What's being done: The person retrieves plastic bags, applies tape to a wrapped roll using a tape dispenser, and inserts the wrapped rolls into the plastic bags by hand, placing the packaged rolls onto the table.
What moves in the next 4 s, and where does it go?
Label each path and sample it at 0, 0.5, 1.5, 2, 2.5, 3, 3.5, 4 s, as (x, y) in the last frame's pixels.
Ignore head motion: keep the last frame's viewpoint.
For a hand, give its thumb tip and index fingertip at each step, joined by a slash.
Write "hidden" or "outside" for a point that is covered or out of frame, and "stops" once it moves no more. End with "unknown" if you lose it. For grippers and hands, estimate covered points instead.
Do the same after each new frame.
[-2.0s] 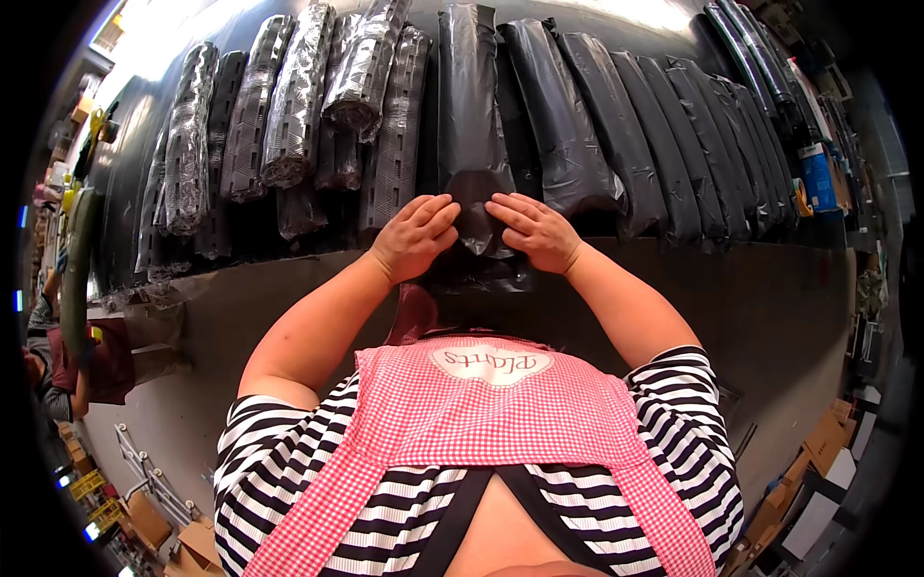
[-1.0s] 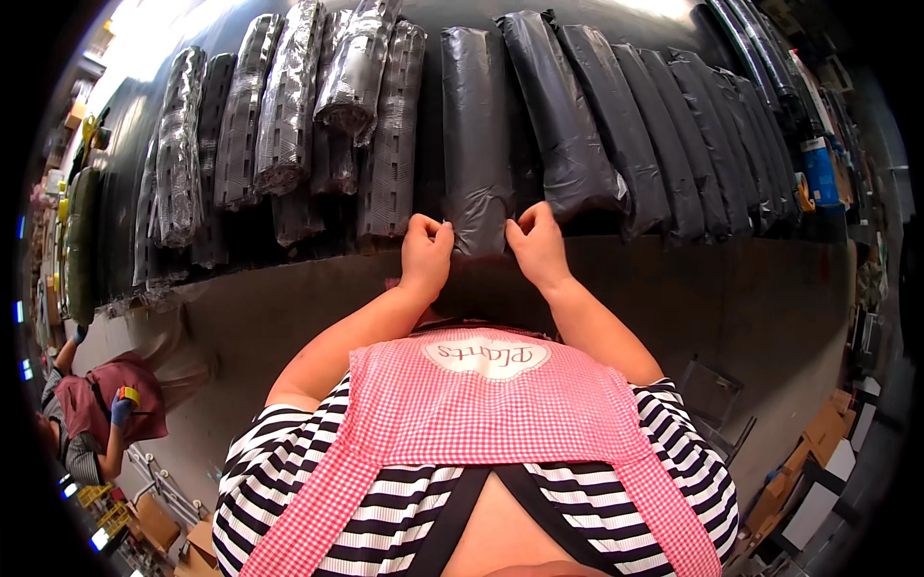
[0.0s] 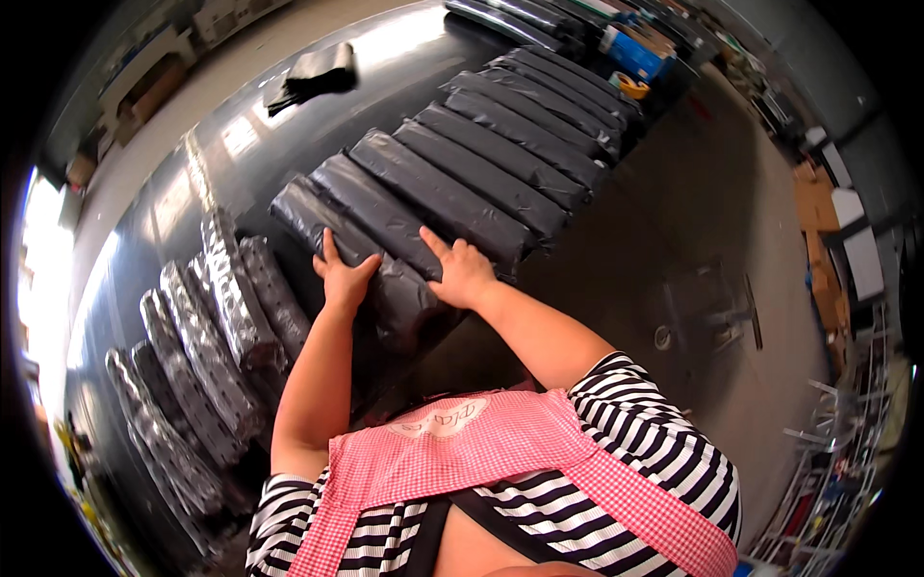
stack of black plastic bags: hidden hidden (430, 242) (431, 241) (481, 239) (608, 275) (568, 329) (602, 336)
left hand: (375, 258)/(322, 229) (348, 278)/(311, 241) (449, 269)/(433, 249) (439, 258)/(429, 250) (481, 268)/(479, 260) (575, 304)/(584, 294) (570, 360)/(570, 355) (554, 355)/(570, 339)
right hand: (430, 287)/(426, 229) (489, 303)/(482, 286) (544, 367)/(539, 369) (542, 365)/(538, 365) (548, 349)/(540, 347) (640, 270)/(606, 267) (565, 344)/(558, 349) (599, 341)/(598, 343)

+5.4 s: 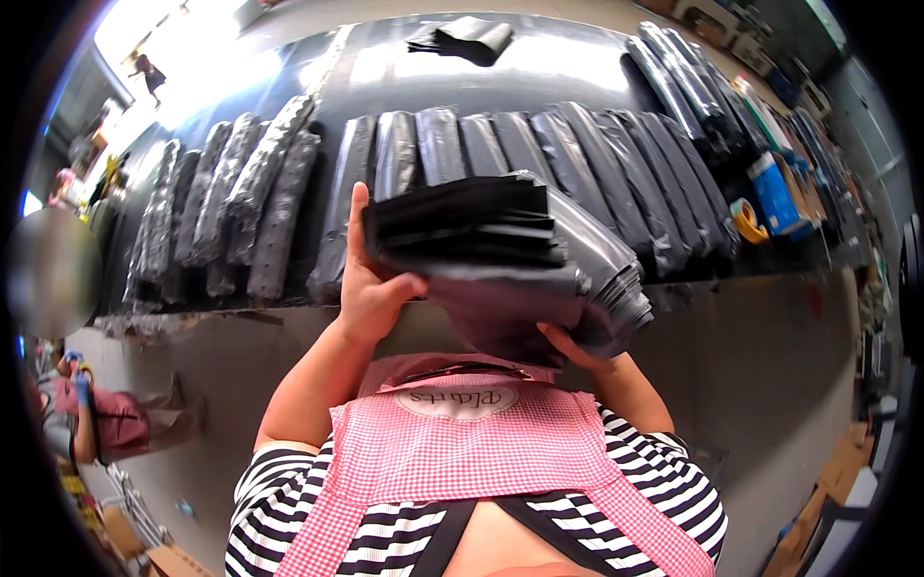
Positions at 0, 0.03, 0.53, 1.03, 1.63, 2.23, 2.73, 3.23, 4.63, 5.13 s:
stack of black plastic bags: (505, 263) (496, 261) (372, 270) (323, 283) (393, 212) (369, 186) stops
left hand: (432, 285)/(373, 189) (422, 291)/(361, 190) (304, 343)/(309, 308) (214, 353)/(226, 335) (348, 319)/(365, 302) (361, 340)/(379, 334) (323, 375)/(328, 365) (292, 413)/(297, 404) (225, 366)/(223, 356) (200, 294)/(171, 291)
right hand: (542, 327)/(544, 291) (537, 322)/(537, 285) (402, 286)/(390, 249) (361, 223)/(358, 214) (422, 123)/(439, 109) (361, 303)/(346, 243) (397, 312)/(355, 243) (390, 318)/(346, 246) (284, 211)/(316, 191) (280, 174)/(321, 162)

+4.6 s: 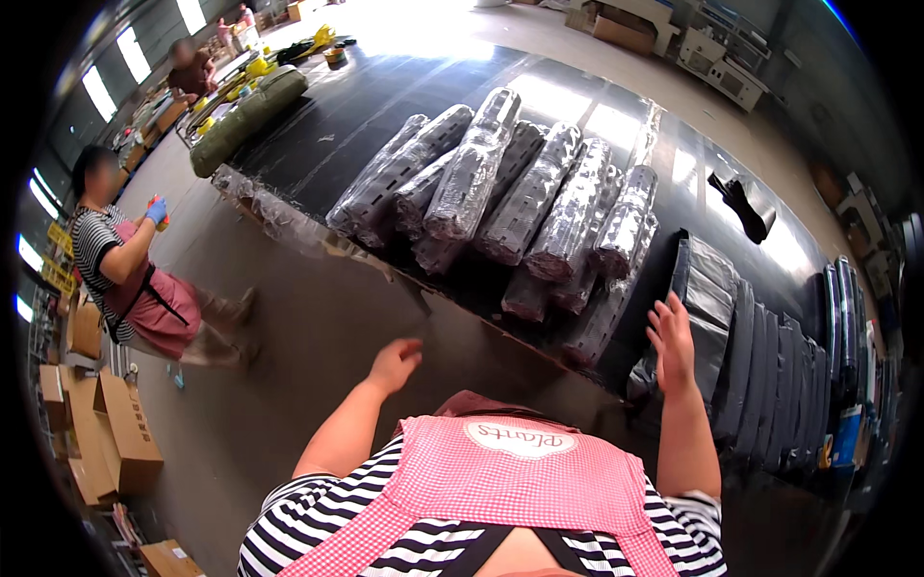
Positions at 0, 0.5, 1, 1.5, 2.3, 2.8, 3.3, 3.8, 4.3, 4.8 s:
gray roll in clear wrap: (625, 221) (625, 220) (605, 200) (602, 204) (603, 200) (654, 249) (700, 353) (757, 438) (720, 467) (728, 464)
pile of gray rolls in clear wrap: (505, 209) (501, 211) (489, 195) (477, 202) (474, 195) (486, 180) stops
left hand: (418, 357)/(417, 343) (452, 273)/(412, 241) (438, 257)/(417, 230) (438, 249)/(422, 220) (335, 220)/(325, 188) (360, 233)/(338, 203) (400, 327)/(393, 303) (465, 398)/(467, 380) (661, 407)/(674, 399) (646, 413)/(674, 396)
right hand: (669, 311)/(668, 296) (628, 241)/(641, 247) (607, 238)/(607, 228) (602, 231)/(604, 223) (595, 226)/(607, 231) (670, 303)/(653, 284) (708, 387)/(700, 326) (749, 474)/(741, 404) (713, 488)/(681, 471) (708, 477)/(695, 460)

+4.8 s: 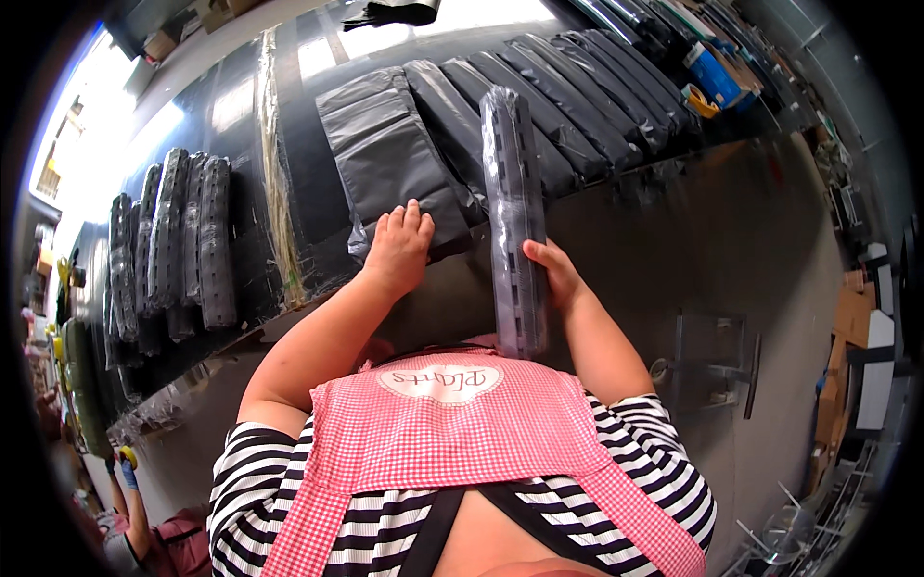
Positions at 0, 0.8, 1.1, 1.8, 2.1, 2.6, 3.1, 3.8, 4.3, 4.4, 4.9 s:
gray roll in clear wrap: (515, 219) (542, 172) (557, 171) (506, 167) (490, 161) (480, 120) (526, 106) (510, 92) (508, 93) (508, 95) (533, 92)
yellow tape dispenser: (700, 101) (700, 101) (700, 101) (700, 101) (700, 101) (700, 101) (700, 101) (700, 101) (701, 92) (702, 90) (663, 129)
left hand: (422, 253)/(426, 214) (414, 243)/(422, 210) (442, 251)/(443, 207) (467, 252)/(469, 245) (447, 267)/(442, 243) (488, 167)/(523, 148) (509, 153)/(543, 146) (542, 143)/(543, 124) (538, 136)/(537, 121) (545, 141)/(542, 121) (550, 105)/(491, 85)
right hand: (530, 244)/(508, 239) (576, 135)/(539, 138) (599, 140)/(534, 137) (558, 133)/(486, 120) (543, 132)/(470, 119) (466, 124)/(441, 117) (704, 146)/(704, 145) unknown

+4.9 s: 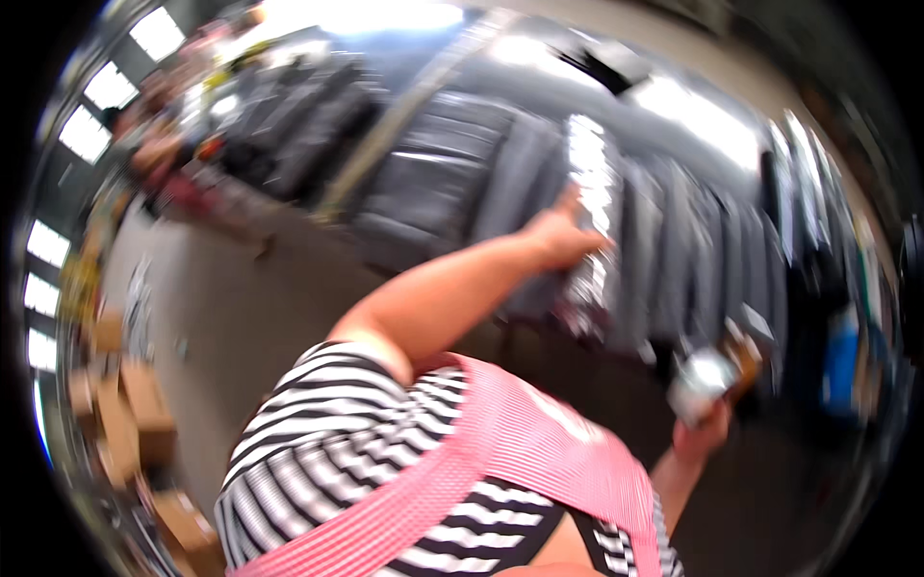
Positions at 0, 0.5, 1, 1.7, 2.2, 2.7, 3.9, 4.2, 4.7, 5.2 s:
gray roll in clear wrap: (591, 224) (583, 246) (583, 246) (583, 246) (589, 249) (603, 254) (629, 297) (653, 301) (619, 268) (604, 47)
yellow tape dispenser: (718, 371) (660, 394) (579, 407) (572, 442) (595, 418) (598, 416) (776, 419) (791, 398) (791, 380) (791, 380)
left hand: (602, 249)/(576, 191) (654, 314)/(646, 304) (576, 353)/(574, 356) (540, 285)/(538, 288) (583, 288)/(579, 258) (570, 349)/(644, 345) (574, 376)/(644, 387) (607, 378)/(685, 346) (610, 400)/(677, 393) (470, 190)/(469, 158)
right hand: (718, 397)/(715, 365) (655, 421)/(693, 401) (567, 439)/(586, 424) (559, 470)/(562, 452) (579, 446)/(589, 424) (583, 446)/(608, 423) (775, 434)/(764, 433) (786, 398)/(786, 403) (666, 374)/(656, 338) (619, 85)/(626, 75)

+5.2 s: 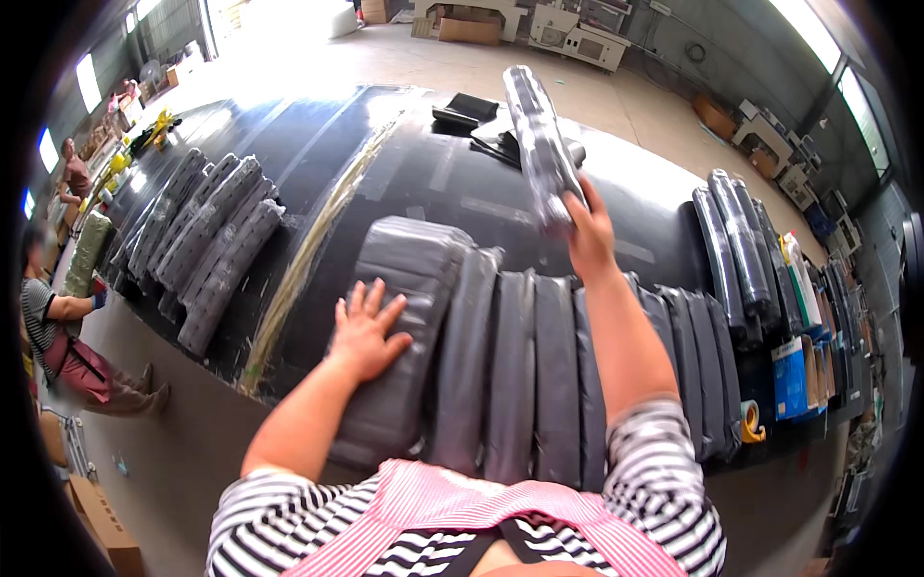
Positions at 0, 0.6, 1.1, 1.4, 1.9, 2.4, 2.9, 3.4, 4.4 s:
gray roll in clear wrap: (543, 147) (455, 136) (470, 215) (458, 234) (531, 297) (525, 350) (538, 425) (465, 489) (522, 394)
single black plastic bag: (465, 114) (410, 122) (393, 168) (409, 183) (384, 197) (380, 317) (381, 308) (382, 297) (379, 299)
left hand: (403, 342)/(395, 301) (403, 361)/(393, 315) (370, 235)/(370, 230) (390, 204)/(371, 203) (337, 264)/(349, 229) (327, 405)/(331, 400) (352, 363)/(354, 361) (370, 364)/(369, 357) (378, 367)/(377, 359)
right hand: (565, 199)/(567, 179) (474, 145)/(477, 137) (520, 219)/(511, 212) (520, 258)/(503, 250) (555, 393)/(524, 366) (547, 379)/(514, 379) (535, 493)/(500, 456) (449, 532)/(497, 481) (514, 380)/(545, 357)

